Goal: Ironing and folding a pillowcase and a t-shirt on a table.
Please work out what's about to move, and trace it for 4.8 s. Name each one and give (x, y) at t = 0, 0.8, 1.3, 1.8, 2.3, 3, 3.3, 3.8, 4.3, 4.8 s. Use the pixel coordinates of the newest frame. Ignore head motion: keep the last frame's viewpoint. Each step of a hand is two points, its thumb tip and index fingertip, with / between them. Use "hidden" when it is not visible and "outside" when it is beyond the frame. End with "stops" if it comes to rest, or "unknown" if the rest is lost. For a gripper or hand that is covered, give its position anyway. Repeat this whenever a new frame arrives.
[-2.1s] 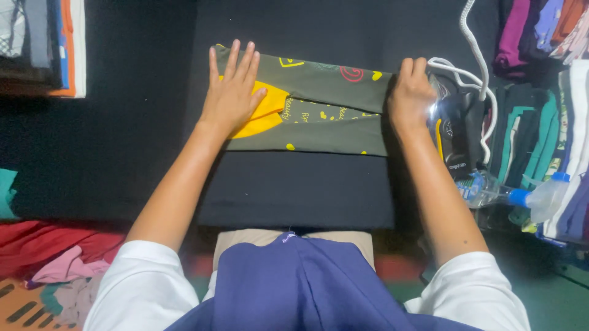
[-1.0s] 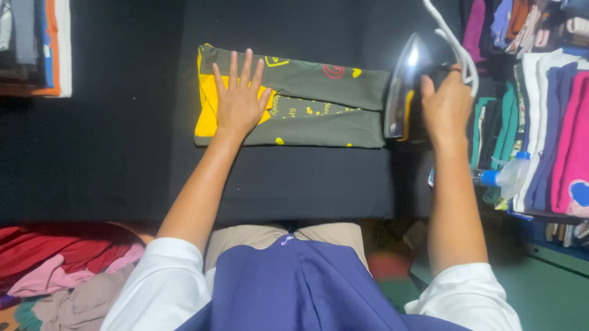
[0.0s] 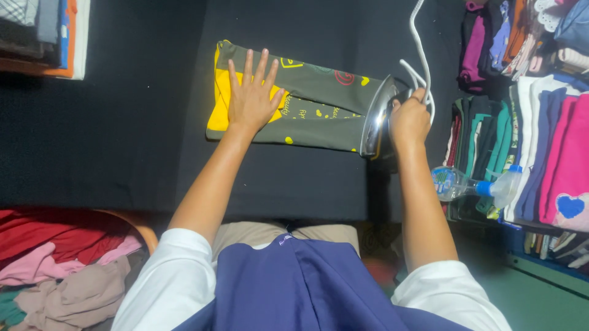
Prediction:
olive green t-shirt with yellow trim: (296, 99) (296, 99) (296, 99) (296, 99) (296, 99) (296, 99) (296, 99) (296, 99) (296, 99) (321, 109)
black and silver clothes iron: (387, 118) (343, 115) (263, 94) (259, 116) (267, 131) (368, 158) (390, 172) (429, 153) (451, 127) (447, 154)
left hand: (284, 89)/(276, 59) (223, 118)/(204, 93) (215, 115)/(197, 93) (209, 114)/(190, 92) (205, 111)/(189, 91) (232, 121)/(203, 89) (234, 121)/(208, 88) (356, 154)/(359, 141) (390, 133)/(386, 129) (388, 121)/(384, 102)
right hand: (395, 101)/(418, 97) (348, 98)/(370, 90) (262, 71)/(279, 63) (257, 99)/(273, 87) (266, 117)/(281, 104) (366, 151)/(386, 144) (392, 160)/(417, 153) (436, 135)/(466, 134) (436, 143)/(441, 134) (383, 117)/(374, 108)

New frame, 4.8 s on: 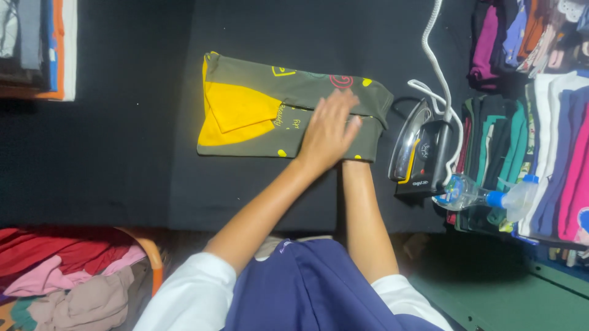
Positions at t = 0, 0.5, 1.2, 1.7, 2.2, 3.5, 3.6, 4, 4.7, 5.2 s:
olive green t-shirt with yellow trim: (293, 109) (287, 109) (268, 104) (255, 105) (270, 85) (295, 108) stops
black and silver clothes iron: (423, 150) (423, 150) (423, 150) (423, 150) (423, 150) (417, 140) (418, 139) (373, 99) (282, 79) (342, 90)
left hand: (359, 120)/(354, 100) (264, 81)/(291, 57) (200, 76)/(230, 61) (301, 75)/(300, 57) (304, 44)/(311, 33) (303, 86)/(298, 54) (302, 86)/(297, 53) (244, 123)/(219, 99) (249, 140)/(217, 110) (248, 141)/(218, 110)
right hand: (361, 113)/(352, 105) (308, 104)/(316, 81) (278, 108)/(292, 82) (293, 142)/(309, 126) (312, 130)/(322, 123) (428, 134)/(449, 129) (433, 128)/(455, 123) (374, 86)/(403, 82) (278, 75)/(299, 60) (340, 81)/(361, 65)

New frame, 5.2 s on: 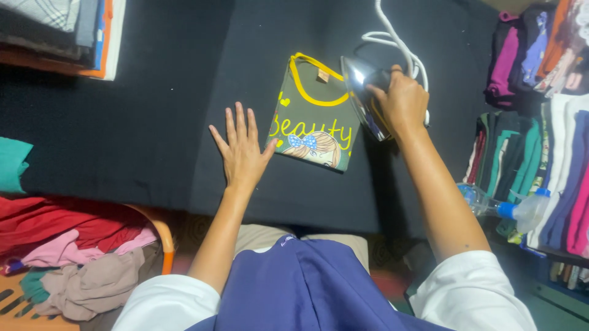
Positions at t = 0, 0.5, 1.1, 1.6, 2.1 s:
olive green t-shirt with yellow trim: (316, 114) (316, 114) (285, 103) (310, 140) (580, 140)
black and silver clothes iron: (372, 97) (397, 95) (429, 118) stops
left hand: (275, 141)/(249, 109) (275, 141)/(258, 111) (258, 111)/(245, 99) unknown
right hand: (369, 89)/(391, 75) (395, 88)/(418, 77) (300, 184)/(295, 179) (332, 171)/(338, 145) outside

